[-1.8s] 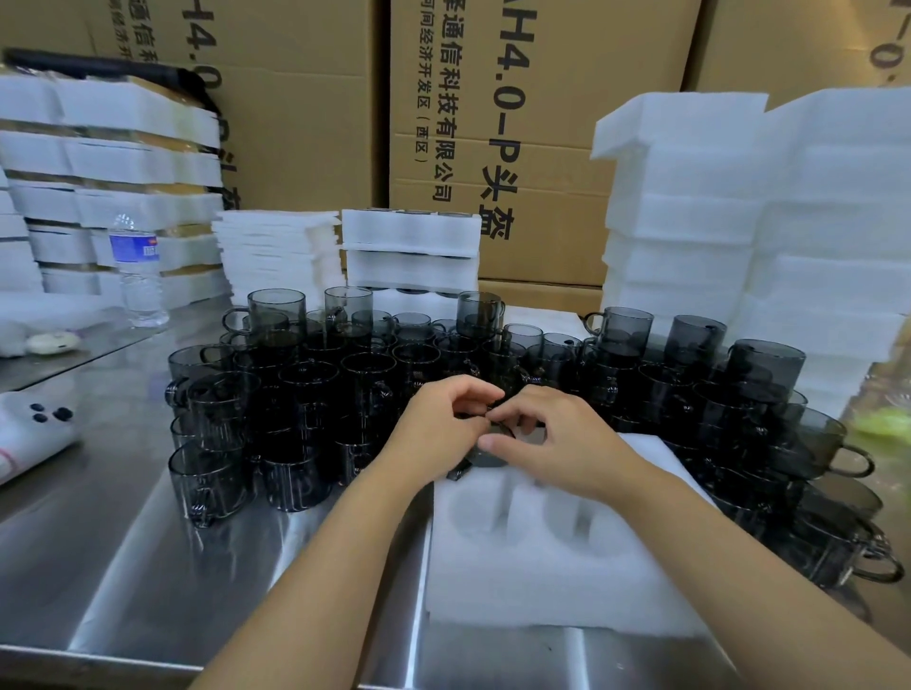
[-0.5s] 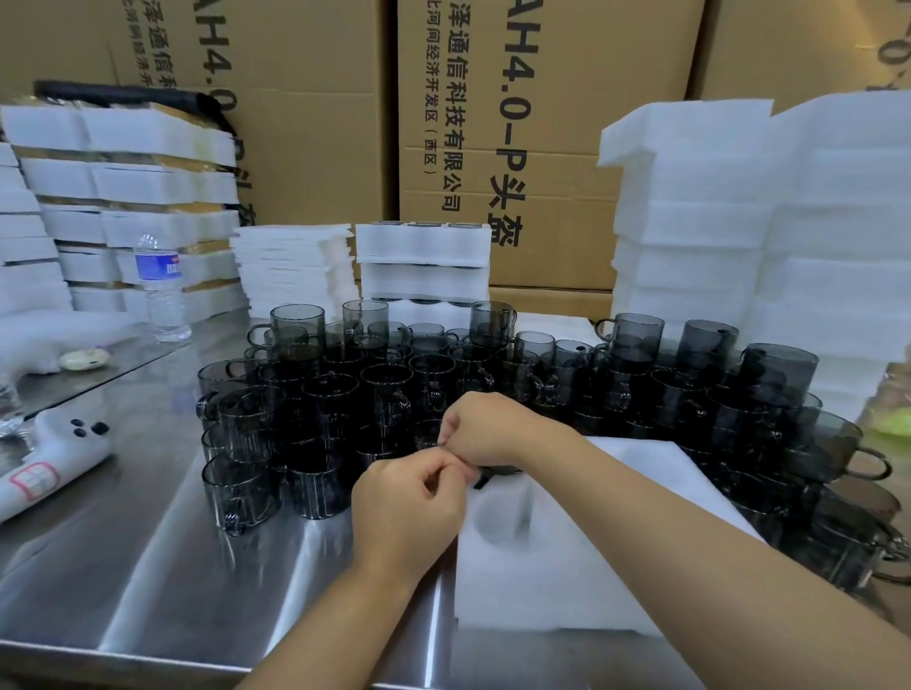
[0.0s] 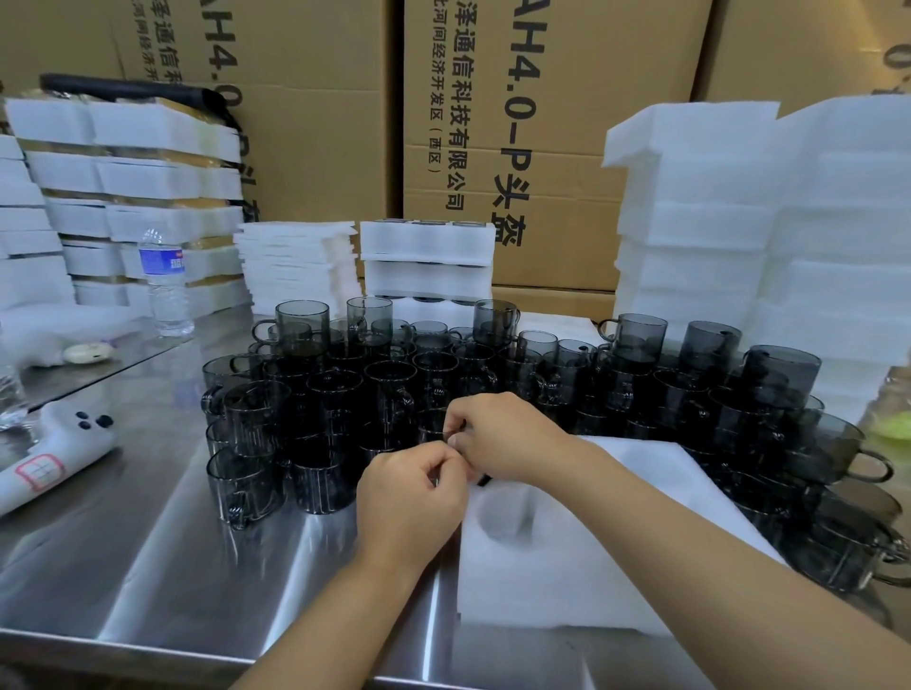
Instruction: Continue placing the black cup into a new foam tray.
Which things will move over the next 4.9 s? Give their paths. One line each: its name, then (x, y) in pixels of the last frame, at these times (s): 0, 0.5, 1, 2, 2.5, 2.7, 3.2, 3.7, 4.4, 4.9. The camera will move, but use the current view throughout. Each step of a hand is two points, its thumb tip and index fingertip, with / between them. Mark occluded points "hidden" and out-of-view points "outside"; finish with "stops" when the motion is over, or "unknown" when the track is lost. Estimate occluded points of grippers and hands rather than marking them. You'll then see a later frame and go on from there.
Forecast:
smoky black glass cup: (487, 478) (485, 432) stops
smoky black glass cup: hidden (484, 357) (554, 364) (518, 368) (531, 399) (535, 403) (545, 403) (545, 387) (536, 373) (544, 388)
left hand: (445, 459)/(465, 477) (485, 475)/(505, 476) (452, 463)/(446, 500) (519, 341)/(508, 341) (516, 369)/(539, 375) (524, 364)/(547, 382) (538, 363)/(558, 391) (529, 353)/(550, 372) (510, 353)/(534, 360) (540, 358)/(558, 390)
right hand: (453, 434)/(443, 439) (507, 355)/(501, 360) (578, 364)/(571, 370) (534, 370)/(530, 373) (534, 403)/(531, 366) (532, 394)/(538, 371) (560, 380)/(550, 385) (543, 407)/(538, 357) (568, 386)/(563, 382) (551, 410)/(561, 363)

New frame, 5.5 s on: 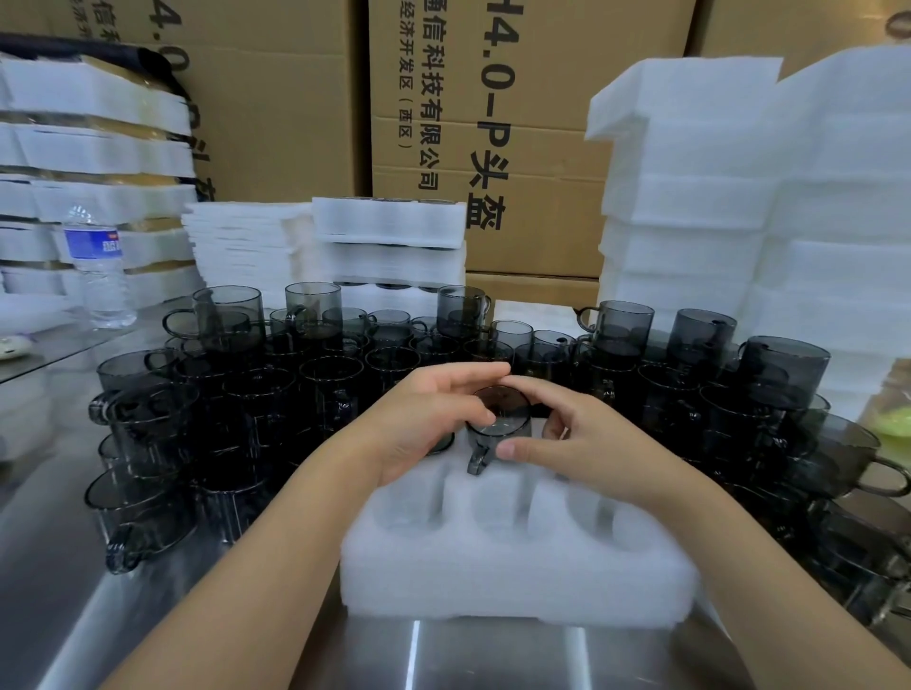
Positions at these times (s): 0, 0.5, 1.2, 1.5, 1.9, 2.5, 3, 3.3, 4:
smoky black glass cup: (498, 423) (500, 432) (499, 441) stops
smoky black glass cup: (623, 330) (623, 330) (623, 330) (617, 322) (613, 323) (522, 370) (528, 390) (535, 388) (585, 424)
left hand: (493, 425)/(513, 370) (485, 412)/(503, 370) (485, 407)/(510, 375) (484, 399)/(509, 374) (477, 391)/(503, 373) (506, 372)/(518, 382) (492, 418)/(517, 371) (499, 412)/(519, 368) (492, 381)/(515, 373)
right hand: (492, 448)/(484, 377) (498, 440)/(495, 397) (567, 365)/(559, 343) (603, 330)/(619, 299) (622, 326)/(625, 311) (519, 416)/(521, 403) (497, 429)/(506, 341) (506, 424)/(521, 316) (569, 441)/(555, 381)

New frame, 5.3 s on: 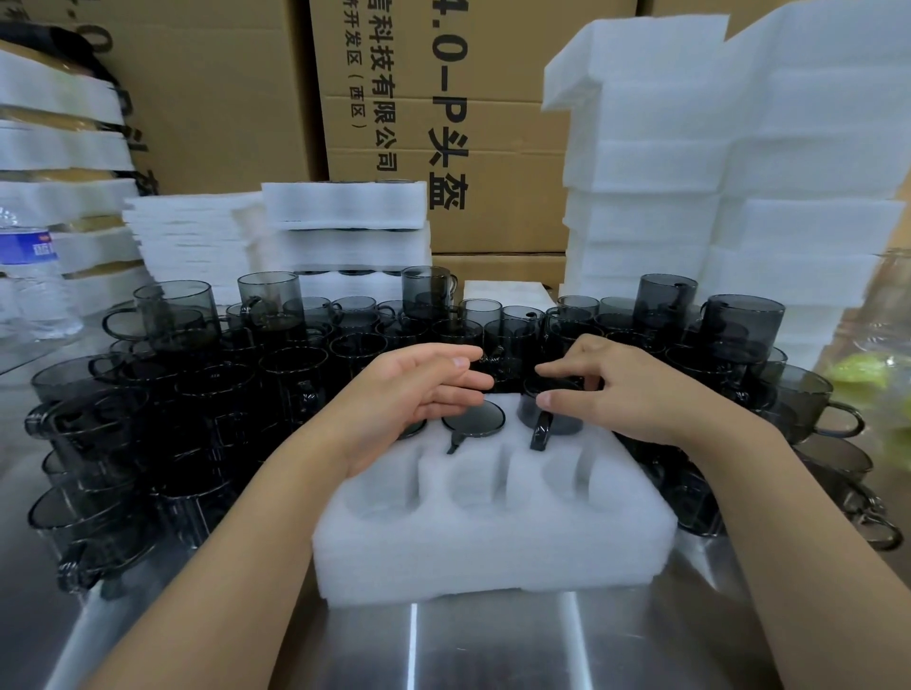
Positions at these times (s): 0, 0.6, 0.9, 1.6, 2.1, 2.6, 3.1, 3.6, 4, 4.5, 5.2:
smoky black glass cup: (551, 405) (548, 411) (546, 415) (530, 408) stops
smoky black glass cup: (742, 329) (742, 329) (742, 329) (730, 324) (722, 321) (593, 291) (476, 359) (430, 385) (403, 424) (379, 470) (390, 499)
left hand: (462, 359)/(485, 351) (463, 360)/(486, 351) (463, 362)/(486, 352) (464, 364)/(490, 354) (463, 367)/(488, 357) (468, 363)/(486, 349) (465, 365)/(464, 331) (440, 329)/(463, 354) (431, 324)/(449, 389) (450, 331)/(486, 378) (488, 380)/(486, 423)
right hand: (532, 394)/(525, 363) (524, 416)/(519, 379) (522, 426)/(515, 396) (628, 288)/(645, 259) (713, 340)/(734, 313) (596, 311)/(602, 295) (486, 393)/(464, 346) (434, 439)/(423, 328) (384, 474)/(405, 389) (376, 527)/(384, 431) (376, 512)/(406, 487)

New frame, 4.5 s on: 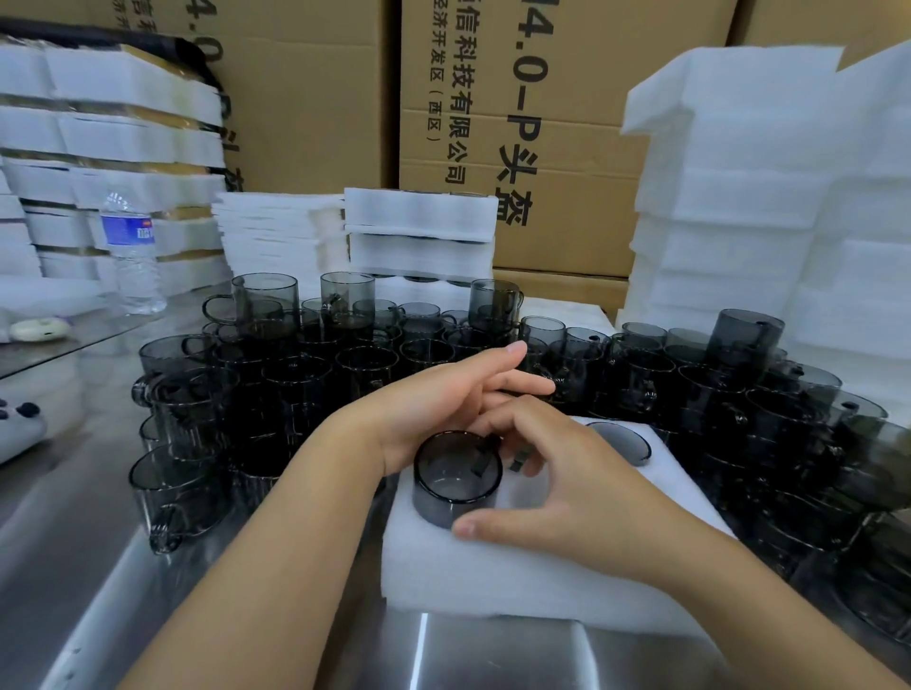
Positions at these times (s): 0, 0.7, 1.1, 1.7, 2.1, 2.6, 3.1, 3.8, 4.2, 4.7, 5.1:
smoky black glass cup: (457, 478) (458, 508) (453, 505) (454, 497) stops
smoky black glass cup: (743, 344) (743, 344) (743, 344) (737, 337) (736, 336) (651, 300) (538, 372) (538, 379) (560, 421) (563, 462) (554, 488)
left hand: (535, 348)/(558, 398) (564, 401)/(553, 444) (560, 401)/(536, 453) (547, 409)/(557, 427) (547, 411)/(558, 425) (544, 411)/(559, 421) (558, 393)/(552, 363) (553, 428)/(538, 334) (548, 385)/(570, 418) (557, 393)/(548, 428) (553, 443)/(560, 413)
right hand: (452, 535)/(460, 440) (448, 520)/(470, 499) (461, 497)/(486, 499) (743, 310)/(772, 274) (744, 324)/(761, 321) (668, 282)/(659, 287) (539, 410)/(530, 372) (525, 425)/(552, 329) (563, 403)/(546, 378) (551, 474)/(549, 426) (549, 556)/(539, 451)

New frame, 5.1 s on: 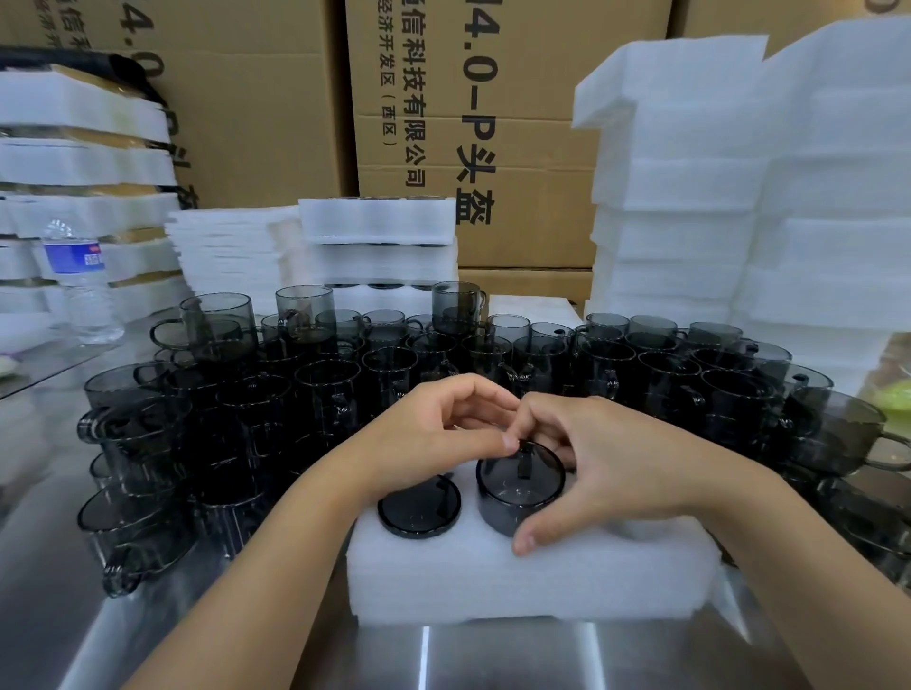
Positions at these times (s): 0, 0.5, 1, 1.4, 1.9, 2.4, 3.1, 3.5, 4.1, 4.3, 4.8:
smoky black glass cup: (455, 309) (455, 309) (455, 309) (455, 309) (455, 309) (458, 280) (507, 397) (512, 396) (513, 405) stops
left hand: (515, 443)/(522, 411) (506, 456)/(527, 433) (482, 460)/(530, 424) (483, 457)/(532, 424) (489, 449)/(528, 447) (490, 445)/(522, 450) (492, 452)/(515, 375) (500, 447)/(516, 373) (509, 443)/(514, 368) stops
right hand: (512, 557)/(501, 451) (500, 568)/(518, 467) (496, 531)/(518, 485) (500, 530)/(503, 475) (459, 282)/(460, 254) (467, 290)/(470, 276) (506, 440)/(518, 376) (519, 435)/(504, 360) (513, 445)/(500, 363) stops

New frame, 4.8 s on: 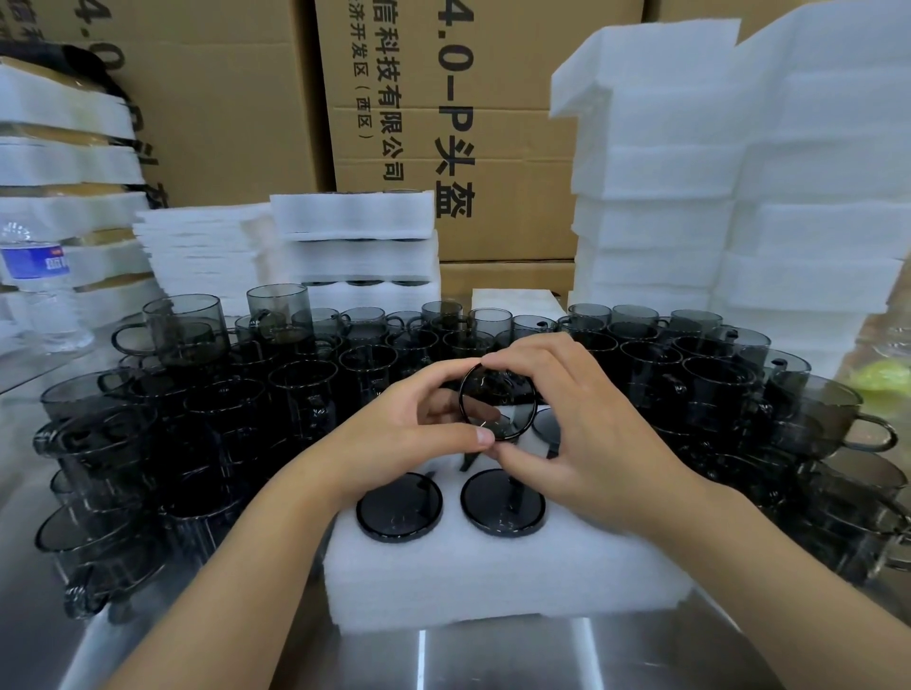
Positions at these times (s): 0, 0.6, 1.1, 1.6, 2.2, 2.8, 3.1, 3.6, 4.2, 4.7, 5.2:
smoky black glass cup: (498, 401) (544, 373) (615, 476) (605, 485) (603, 486) (600, 489) (600, 493) stops
left hand: (492, 443)/(491, 366) (500, 467)/(509, 366) (496, 451)/(512, 394) (496, 455)/(514, 399) (498, 452)/(516, 402) (501, 449)/(519, 405) (491, 446)/(516, 405) (496, 447)/(517, 404) (493, 446)/(517, 406) (494, 447)/(519, 406) (505, 457)/(526, 407)
right hand: (489, 440)/(478, 361) (537, 372)/(543, 305) (623, 509)/(560, 417) (610, 543)/(554, 453) (600, 557)/(544, 462) (615, 570)/(540, 471) (618, 548)/(539, 465) (616, 551)/(535, 467) (609, 516)/(575, 466) (620, 526)/(584, 462) (622, 528)/(586, 464)

